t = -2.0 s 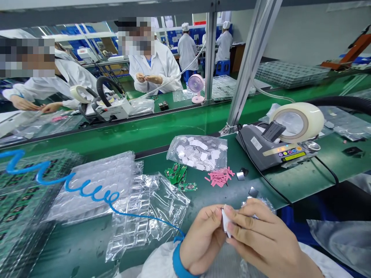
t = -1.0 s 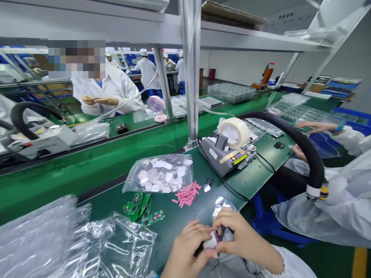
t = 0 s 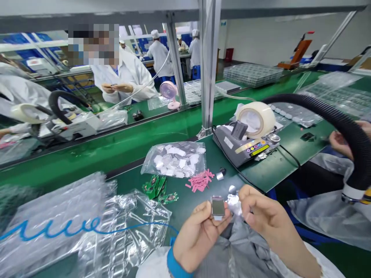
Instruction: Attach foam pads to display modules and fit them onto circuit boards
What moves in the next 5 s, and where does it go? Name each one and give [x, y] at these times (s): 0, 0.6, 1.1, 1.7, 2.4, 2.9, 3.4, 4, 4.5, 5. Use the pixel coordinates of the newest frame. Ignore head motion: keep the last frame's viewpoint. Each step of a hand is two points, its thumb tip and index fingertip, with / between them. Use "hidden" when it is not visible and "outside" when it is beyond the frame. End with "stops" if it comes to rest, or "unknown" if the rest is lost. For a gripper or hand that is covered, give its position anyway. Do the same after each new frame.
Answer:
small display module with white backing: [218, 208] [209, 211] [203, 220] [136, 226] hidden hidden hidden hidden hidden hidden
green circuit board: [170, 198] [170, 198] [170, 198] [175, 204] [179, 239] [184, 241] [182, 238] [168, 221] [124, 142] [93, 157]
left hand: [212, 203]/[215, 206] [204, 206]/[208, 214] [194, 220]/[192, 230] [135, 231]/[136, 228] [195, 239]/[172, 198] [198, 251]/[164, 198] [195, 252]/[164, 198] [177, 215]/[179, 197] [133, 141]/[129, 141] [111, 136]/[110, 135]
right hand: [242, 207]/[246, 215] [214, 208]/[220, 219] [197, 219]/[202, 212] [184, 204]/[181, 200] [204, 240]/[196, 230] [212, 239]/[199, 237] [200, 237]/[190, 241] [188, 215]/[172, 199] unknown

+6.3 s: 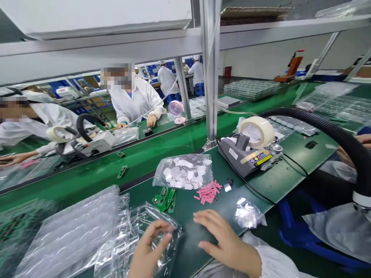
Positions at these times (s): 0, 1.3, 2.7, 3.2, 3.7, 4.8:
clear plastic display frame: hidden outside hidden [325, 198] [215, 237] [203, 235]
dark LCD glass panel: hidden hidden hidden hidden [223, 220] [207, 215]
left hand: [170, 233]/[168, 226] outside/[232, 270] outside/[356, 213] [336, 197]/[325, 202] [209, 243]/[221, 229] [205, 250]/[209, 231]
right hand: [198, 249]/[190, 229] [234, 196]/[237, 195] unknown

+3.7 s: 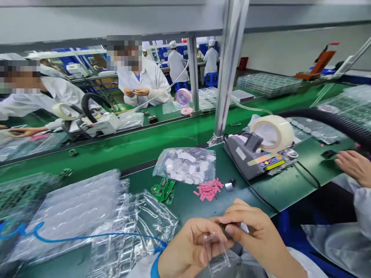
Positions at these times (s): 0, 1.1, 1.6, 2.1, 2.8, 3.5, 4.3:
clear plastic display frame: [217, 252] [201, 243] [198, 215] [212, 224] [210, 228] [196, 227] [186, 237]
dark LCD glass panel: [226, 230] [207, 220] [207, 207] [218, 208] [217, 212] [213, 214] [205, 216]
left hand: [209, 261]/[223, 241] [202, 262]/[209, 240] [191, 213]/[204, 213] [208, 222]/[216, 217] [207, 231]/[216, 222] [191, 230]/[206, 223] [177, 237]/[198, 234]
right hand: [224, 226]/[215, 226] [217, 213]/[213, 222] [242, 213]/[243, 220] [223, 209]/[219, 210] [218, 236]/[215, 207] [219, 237]/[215, 209] [217, 245]/[210, 211]

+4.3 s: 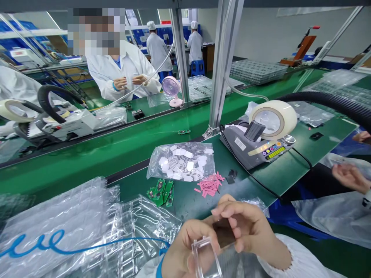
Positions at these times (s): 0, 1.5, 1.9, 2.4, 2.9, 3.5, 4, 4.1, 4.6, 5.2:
clear plastic display frame: [206, 259] [231, 269] [237, 273] [237, 270] [232, 267] [203, 231] [220, 241] [219, 242] [214, 225] [209, 226]
dark LCD glass panel: [223, 224] [232, 229] [234, 230] [233, 227] [229, 226] [219, 215] [229, 221] [229, 222] [242, 230] [209, 225]
left hand: [196, 263]/[218, 249] outside/[244, 262] outside/[252, 264] outside/[253, 262] outside/[243, 253] [191, 224]/[212, 224] [212, 242]/[229, 235] [213, 245]/[227, 235] [220, 238]/[213, 212] [216, 228]/[201, 225]
right hand: [242, 256]/[226, 215] [242, 219]/[240, 227] [241, 218]/[239, 227] [240, 217]/[239, 226] [237, 218]/[234, 224] [243, 203]/[245, 209] [225, 240]/[217, 217] [227, 231]/[219, 214] [248, 236]/[241, 211] [212, 237]/[219, 222]

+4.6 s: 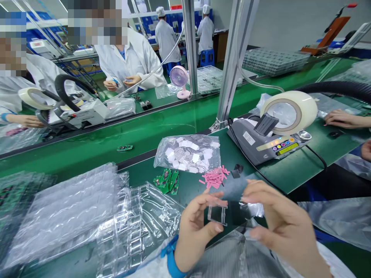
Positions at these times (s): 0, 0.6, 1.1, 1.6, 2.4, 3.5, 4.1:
clear plastic display frame: [217, 214] [212, 214] [203, 197] [203, 209] [215, 220] [212, 207] [219, 210]
dark LCD glass panel: [246, 220] [212, 213] [203, 197] [203, 209] [215, 220] [212, 207] [219, 210]
pink foam strip: hidden hidden hidden hidden [224, 214] [209, 198] [217, 200]
left hand: [223, 226]/[217, 201] [218, 217]/[204, 213] [210, 199]/[199, 195] [196, 215]/[206, 195] [211, 222]/[219, 211] [202, 202]/[215, 198] [211, 205]/[223, 205]
right hand: [252, 226]/[246, 202] [215, 225]/[222, 212] [209, 211]/[212, 199] [225, 183]/[224, 187] [231, 209]/[234, 219] [213, 144]/[214, 142] [244, 206]/[232, 200]

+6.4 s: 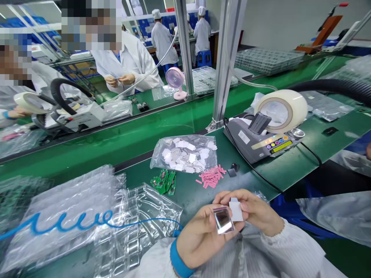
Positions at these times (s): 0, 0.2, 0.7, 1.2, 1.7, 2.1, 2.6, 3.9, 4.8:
clear plastic display frame: [223, 220] [223, 219] [220, 214] [214, 222] [219, 222] [225, 212] [223, 211] [243, 201] [226, 205]
dark LCD glass panel: [223, 220] [223, 219] [220, 214] hidden hidden hidden hidden [243, 201] [226, 205]
white tabbed pad: [236, 209] [238, 209] [233, 198] [217, 222] [223, 222] [227, 211] [224, 214] hidden hidden
left hand: [215, 218]/[231, 210] [217, 217]/[236, 209] [208, 200]/[229, 216] [208, 204]/[227, 220] [215, 213]/[231, 217] [220, 201]/[235, 204] [218, 203]/[231, 205] [242, 196]/[236, 205] [222, 197]/[223, 209]
right hand: [241, 206]/[224, 204] [246, 207]/[228, 203] [235, 211]/[231, 202] [222, 227]/[217, 230] [224, 230]/[226, 233] [227, 225]/[232, 231] [229, 224]/[235, 235] [283, 145]/[278, 151] [232, 197]/[233, 204]

